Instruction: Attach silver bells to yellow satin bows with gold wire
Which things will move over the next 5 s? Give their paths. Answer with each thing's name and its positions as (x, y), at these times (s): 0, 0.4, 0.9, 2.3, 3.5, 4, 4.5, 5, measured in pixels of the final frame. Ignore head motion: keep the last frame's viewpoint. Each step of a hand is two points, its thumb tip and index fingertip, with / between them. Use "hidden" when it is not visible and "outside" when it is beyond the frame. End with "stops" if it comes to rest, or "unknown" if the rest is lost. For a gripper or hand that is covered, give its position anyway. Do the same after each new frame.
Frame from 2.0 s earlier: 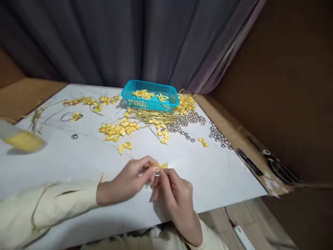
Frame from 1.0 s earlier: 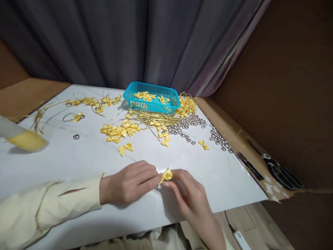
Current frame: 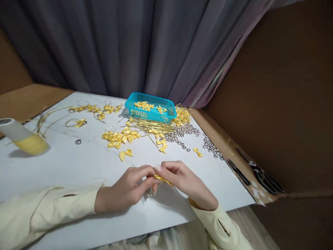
yellow satin bow with silver bell: (160, 179) (165, 184) (163, 164) (161, 161) (157, 146) (155, 147) (157, 148) (159, 158)
sewing needle with thread: hidden (166, 141) (172, 134) (178, 126) hidden hidden hidden hidden
left hand: (156, 177)/(157, 190) (157, 178)/(162, 189) (163, 162)/(161, 170) (158, 162)/(159, 168) (153, 147)/(153, 152) (154, 146)/(154, 153) (155, 146)/(149, 155) (158, 156)/(156, 159)
right hand: (158, 166)/(164, 184) (158, 133)/(174, 146) (169, 125)/(179, 139) (179, 120)/(180, 131) (168, 141)/(165, 152) (155, 153)/(155, 156) (173, 131)/(171, 144) (163, 138)/(158, 142)

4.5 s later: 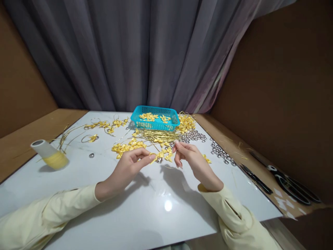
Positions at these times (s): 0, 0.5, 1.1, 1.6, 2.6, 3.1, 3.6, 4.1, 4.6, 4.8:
yellow satin bow with silver bell: (159, 157) (161, 166) (163, 163) (162, 170) (156, 164) (147, 173) (146, 170) stops
left hand: (157, 155)/(152, 164) (159, 164)/(159, 168) (161, 161)/(162, 170) (161, 167)/(159, 176) (161, 168)/(160, 173) (150, 175)/(151, 178) (144, 164)/(147, 169) (147, 168)/(148, 178) (147, 168)/(150, 176) (147, 168)/(149, 180)
right hand: (174, 140)/(174, 152) (167, 147)/(163, 151) (171, 154)/(168, 161) (160, 177)/(165, 175) (158, 160)/(164, 170) (145, 166)/(155, 176) (153, 160)/(157, 166) (142, 182)/(147, 178) (146, 161)/(156, 169) (143, 169)/(153, 173)

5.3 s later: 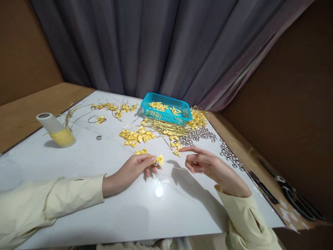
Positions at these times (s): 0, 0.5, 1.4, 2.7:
yellow satin bow with silver bell: (159, 161) (158, 163) (161, 167) (162, 172)
sewing needle with thread: (183, 168) (200, 193) (213, 191) hidden
left hand: (157, 157)/(158, 169) (157, 158)/(157, 171) (160, 163)/(158, 176) (160, 169)/(151, 187)
right hand: (188, 156)/(180, 152) (202, 185)/(191, 168) (234, 178)/(220, 170) (159, 173)/(152, 189)

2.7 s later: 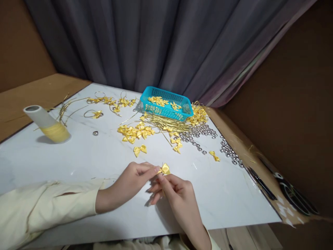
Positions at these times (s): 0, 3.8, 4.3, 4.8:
yellow satin bow with silver bell: (163, 170) hidden hidden (155, 167)
cone spool of yellow thread: (48, 125) (108, 117) (105, 101) (103, 104)
left hand: (161, 167)/(152, 186) (116, 113)/(113, 114) (107, 104)/(108, 101) (134, 128)/(144, 116)

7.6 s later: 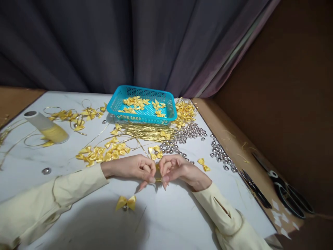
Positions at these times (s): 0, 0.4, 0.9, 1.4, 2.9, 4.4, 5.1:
piece of gold wire: (158, 180) (158, 181) (156, 181) (155, 180) (153, 177) (148, 189) (142, 198)
left hand: (158, 182)/(151, 179) (158, 183)/(155, 184) (157, 187)/(152, 191) (156, 186)/(148, 189) (150, 176)/(153, 186) (144, 192)/(145, 198) (131, 197)/(133, 195)
right hand: (163, 182)/(162, 173) (162, 183)/(161, 175) (160, 180)/(158, 173) (155, 185)/(154, 182) (155, 177)/(152, 184) (151, 191)/(148, 193) (147, 200)/(141, 196)

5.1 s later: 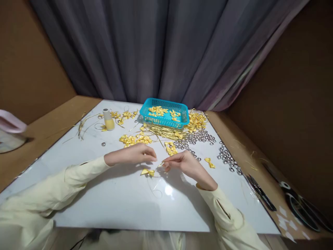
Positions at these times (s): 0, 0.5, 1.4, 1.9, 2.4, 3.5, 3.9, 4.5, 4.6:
yellow satin bow with silver bell: (148, 173) (150, 176) (149, 186) (149, 184) (150, 162) (144, 171) (145, 168) (151, 161) (151, 161)
piece of gold wire: (162, 165) (156, 183) (160, 172) (163, 171) (150, 180) (161, 175) (154, 170) (154, 156) (154, 157)
left hand: (155, 162)/(156, 165) (147, 175)/(144, 174) (152, 166)/(157, 170) (156, 185)/(152, 184) (150, 155)/(149, 156) (149, 164)/(148, 165) (152, 158)/(146, 164) (150, 155)/(148, 152) (150, 155)/(150, 153)
right hand: (165, 164)/(161, 165) (160, 182)/(155, 183) (164, 171)/(162, 170) (165, 172)/(163, 170) (153, 182)/(151, 179) (165, 175)/(162, 174) (160, 172)/(158, 171) (156, 163)/(154, 163) (156, 164)/(154, 163)

